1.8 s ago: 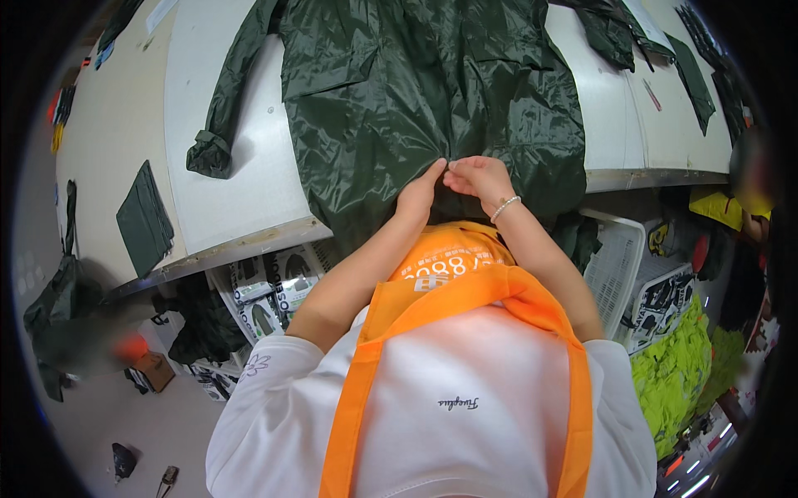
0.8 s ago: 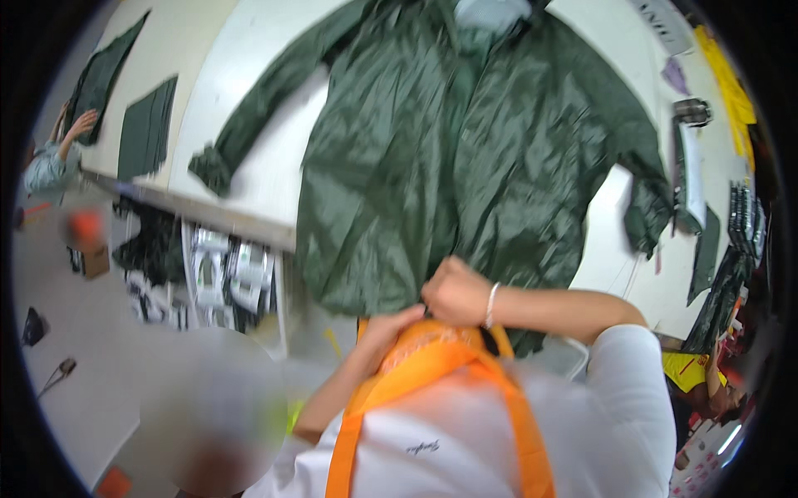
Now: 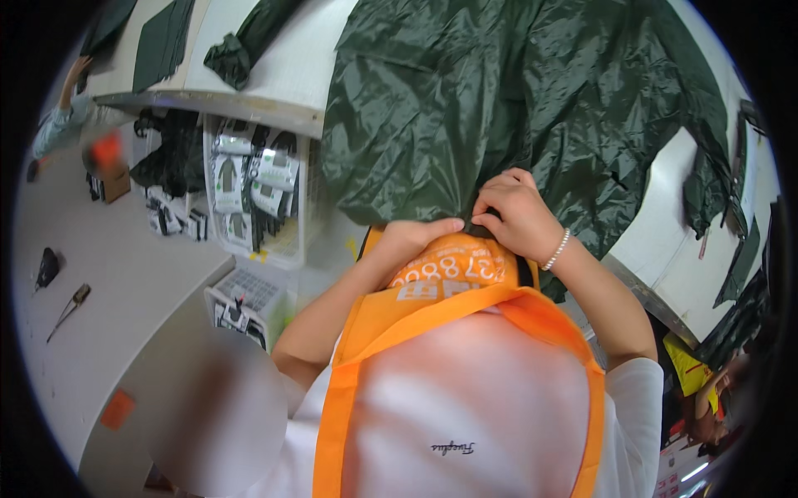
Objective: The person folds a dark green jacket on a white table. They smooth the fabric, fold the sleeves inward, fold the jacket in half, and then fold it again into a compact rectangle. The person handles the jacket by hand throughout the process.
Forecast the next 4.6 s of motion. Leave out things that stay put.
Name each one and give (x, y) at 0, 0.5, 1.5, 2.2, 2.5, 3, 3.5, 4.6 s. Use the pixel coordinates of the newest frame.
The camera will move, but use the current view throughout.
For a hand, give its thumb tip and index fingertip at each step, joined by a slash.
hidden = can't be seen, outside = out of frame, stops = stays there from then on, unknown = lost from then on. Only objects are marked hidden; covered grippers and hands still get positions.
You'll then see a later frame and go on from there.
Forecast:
dark green jacket: (505, 100) (516, 70) (528, 23) (525, 15) (529, 8) (532, 6) (536, 3) (535, 22)
left hand: (459, 223)/(455, 234) (428, 250)/(423, 260) outside outside outside outside outside outside/(522, 6)
right hand: (483, 214)/(488, 211) outside outside outside outside outside outside (529, 10)/(536, 15)

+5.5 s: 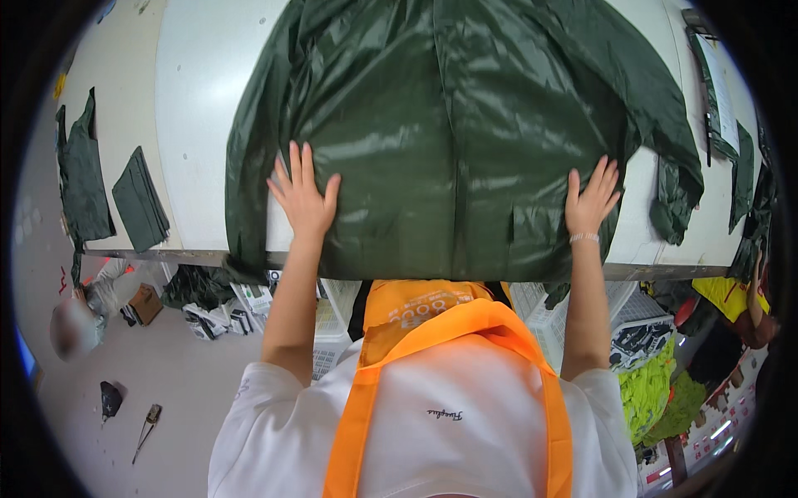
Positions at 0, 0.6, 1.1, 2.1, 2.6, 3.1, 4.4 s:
dark green jacket: (451, 131) (455, 94) (455, 93) (467, 116) (454, 116) (458, 132) (503, 138)
left hand: (336, 174)/(306, 144) (442, 66)/(415, 71) (447, 68)/(438, 81) (454, 189)/(451, 199) (413, 195)/(397, 156) (446, 221)/(420, 224) (415, 249)/(407, 221)
right hand: (572, 170)/(606, 156) (456, 75)/(459, 73) (443, 83)/(448, 82) (454, 204)/(459, 198) (508, 177)/(535, 148) (475, 231)/(481, 230) (670, 168)/(683, 156)

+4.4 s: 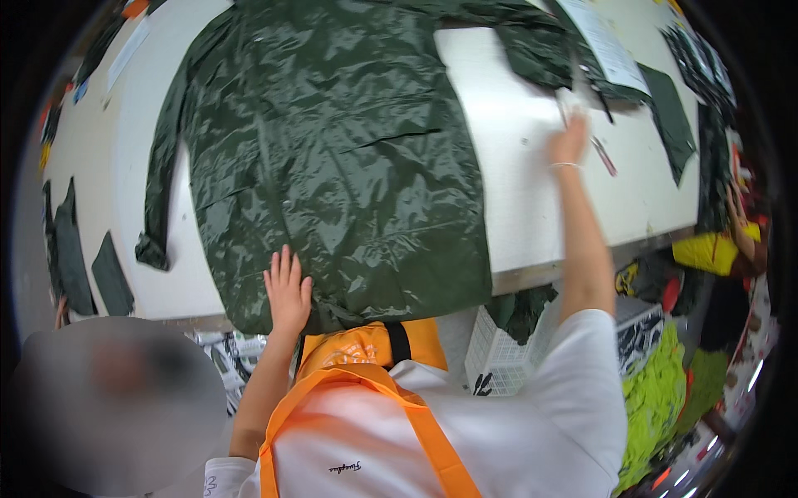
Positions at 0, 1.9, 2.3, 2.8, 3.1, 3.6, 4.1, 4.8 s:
dark green jacket: (337, 156) (278, 186) (286, 175) (281, 177) (280, 177) (283, 177) (282, 170) (301, 161)
small pink thread snips: (603, 156) (226, 257) (230, 250) (216, 242) (222, 242) (271, 225) (273, 136) (281, 137)
left hand: (307, 279)/(296, 255) (223, 243)/(228, 245) (228, 225)/(229, 229) (222, 229)/(225, 233) (219, 227)/(223, 230) (222, 244)/(213, 234) (203, 172)/(200, 172) (268, 192)/(265, 183)
right hand: (561, 132)/(569, 112) (233, 260)/(234, 251) (237, 254)/(239, 243) (226, 245)/(228, 237) (231, 242)/(234, 234) (269, 229)/(276, 214) (274, 141)/(288, 130) (277, 150)/(293, 143)

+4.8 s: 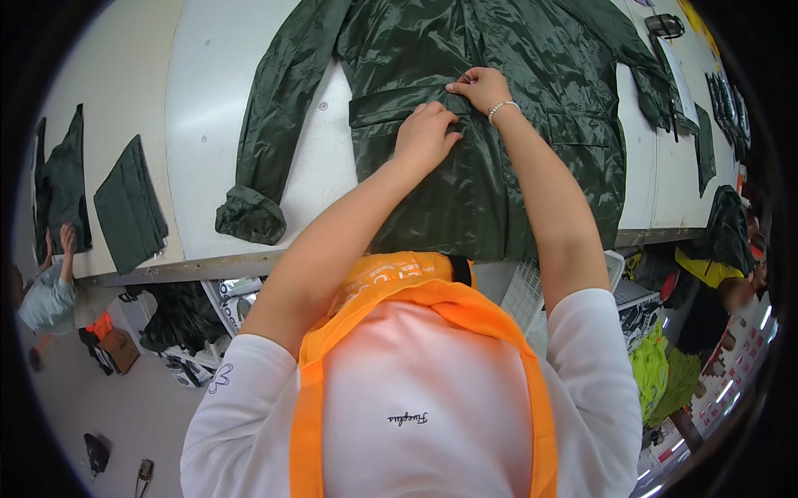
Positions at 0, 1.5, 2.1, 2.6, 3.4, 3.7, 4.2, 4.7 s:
dark green jacket: (484, 112) (484, 115) (478, 106) (473, 101) (464, 95) (466, 90) (455, 141) (521, 187)
small pink thread snips: (466, 80) (466, 133) (460, 108) (396, 137) (385, 106) (451, 140) (429, 174) (454, 207)
left hand: (454, 135)/(451, 124) (453, 123)/(448, 121) (337, 172)/(332, 146) (366, 102)/(360, 116) (330, 99)/(328, 99) (229, 194)/(221, 187) (256, 217)/(267, 215) (340, 249)/(346, 227)
right hand: (447, 90)/(462, 89) (466, 138)/(470, 133) (443, 108)/(451, 104) (395, 143)/(402, 127) (389, 114)/(397, 97) (439, 138)/(447, 124) (394, 181)/(389, 153) (438, 179)/(427, 170)

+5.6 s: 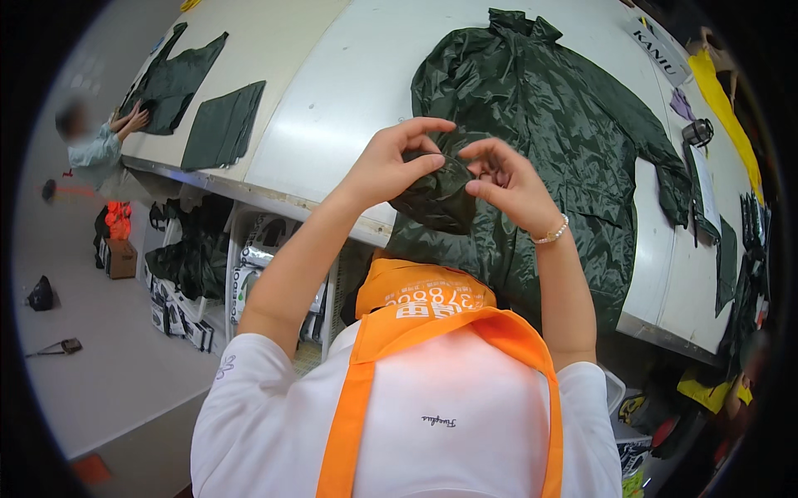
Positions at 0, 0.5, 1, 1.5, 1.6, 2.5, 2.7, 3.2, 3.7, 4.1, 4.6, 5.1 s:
small pink thread snips: (489, 172) (492, 174) (497, 180) (497, 178) (490, 176) (483, 187) (528, 154) (525, 173) (521, 196) (540, 205) (494, 216) (480, 203)
left hand: (438, 167)/(451, 133) (453, 160)/(463, 142) (460, 185)/(457, 172) (459, 173)/(455, 168) (461, 175)/(457, 168) (455, 186)/(454, 172) (474, 200)/(459, 165) (459, 182)/(441, 181) (408, 147)/(400, 130) (424, 161)/(430, 138) (432, 176)/(431, 166) (443, 194)/(440, 190)
right hand: (467, 187)/(461, 162) (474, 173)/(476, 163) (476, 167)/(481, 166) (489, 176)/(497, 170) (484, 177)/(492, 171) (466, 195)/(474, 189) (503, 145)/(509, 145) (509, 151)/(522, 153) (508, 181)/(525, 186) (522, 189)/(537, 200) (469, 213)/(484, 196) (478, 205)/(484, 196)

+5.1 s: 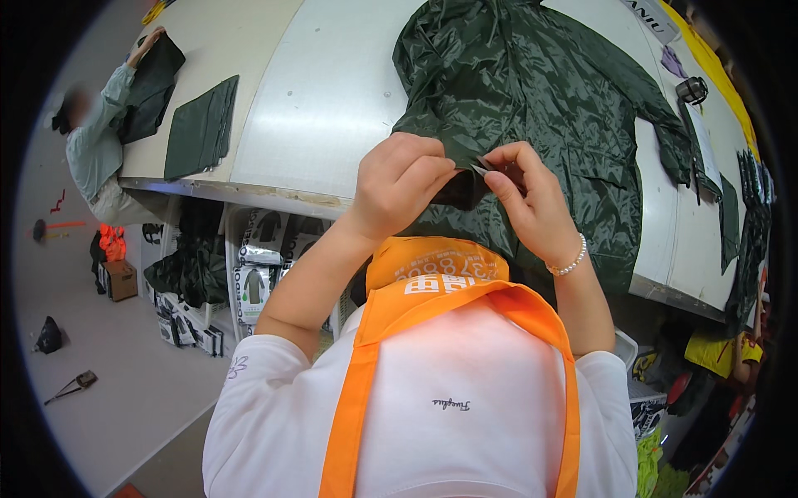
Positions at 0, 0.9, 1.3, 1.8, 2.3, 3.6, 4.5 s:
dark green jacket: (524, 124) (524, 132) (529, 141) (529, 141) (515, 144) (595, 137) (581, 142)
small pink thread snips: (489, 174) (553, 203) (602, 260) (602, 224) (605, 147) (680, 224) (698, 227)
left hand: (448, 167)/(445, 165) (195, 139)/(193, 121) (503, 227)/(509, 189) (506, 237)/(514, 202) (507, 239)/(515, 205) (651, 159)/(654, 167) (666, 182)/(640, 162)
right hand: (486, 176)/(491, 166) (548, 201)/(545, 195) (599, 253)/(609, 243) (609, 230)/(609, 218) (602, 157)/(600, 155) (669, 211)/(677, 198) (692, 221)/(692, 222)

